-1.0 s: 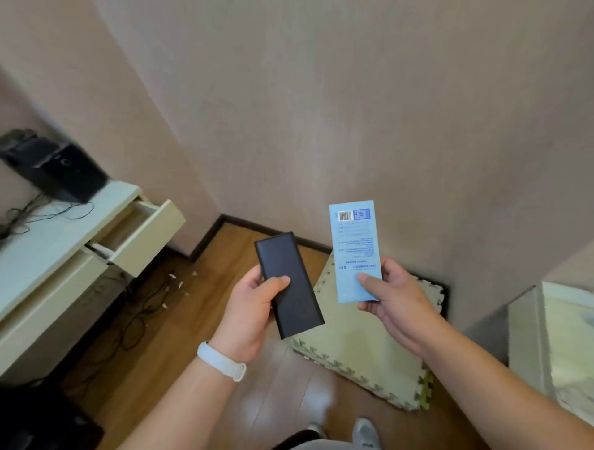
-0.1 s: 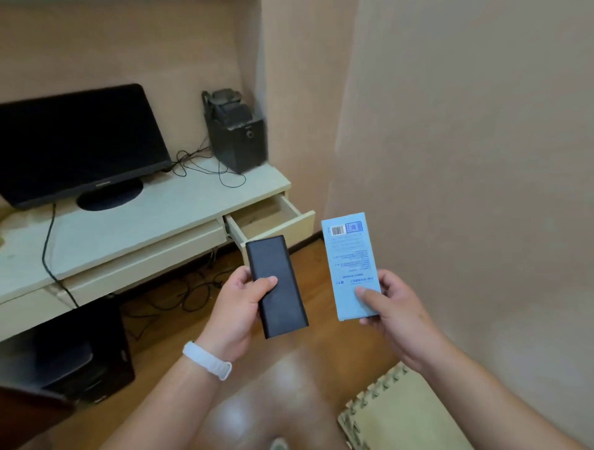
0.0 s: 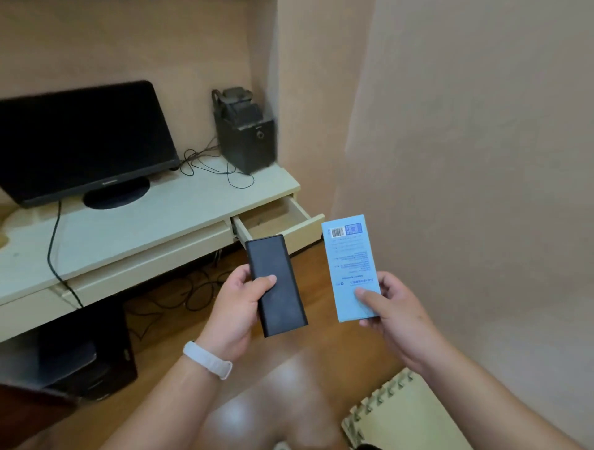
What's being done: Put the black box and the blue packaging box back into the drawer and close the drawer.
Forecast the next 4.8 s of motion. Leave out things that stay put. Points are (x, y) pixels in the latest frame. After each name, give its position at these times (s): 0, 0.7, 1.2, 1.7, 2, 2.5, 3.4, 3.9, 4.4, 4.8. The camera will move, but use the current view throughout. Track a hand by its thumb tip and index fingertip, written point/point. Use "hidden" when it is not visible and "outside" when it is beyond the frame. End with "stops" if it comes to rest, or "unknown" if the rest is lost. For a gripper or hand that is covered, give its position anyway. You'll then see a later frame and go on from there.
black rectangular box: (277, 285) (271, 190) (273, 156) (260, 183) (261, 189) (263, 196) (262, 175) (262, 175) (262, 175) hidden
blue packaging box: (351, 268) (311, 158) (302, 130) (278, 156) (275, 164) (273, 183) (275, 167) (275, 167) (275, 167) hidden
small white wooden drawer: (280, 225) (280, 225) (280, 225) (280, 225) (280, 225) (280, 225) (277, 221) (280, 227) (275, 219) (271, 213)
left hand: (274, 275)/(271, 265) (265, 205)/(262, 203) (265, 183)/(261, 182) (260, 214)/(260, 217) (262, 224)/(261, 224) (265, 232)/(261, 228) (267, 231)/(263, 234) (257, 252)/(254, 251) (249, 241)/(243, 238) (244, 225)/(236, 232)
right hand: (357, 290)/(356, 283) (316, 199)/(315, 196) (307, 175)/(306, 174) (293, 200)/(295, 201) (291, 208)/(293, 209) (285, 219)/(285, 221) (303, 216)/(303, 215) (314, 222)/(317, 219) (302, 210)/(308, 206) (293, 201)/(299, 200)

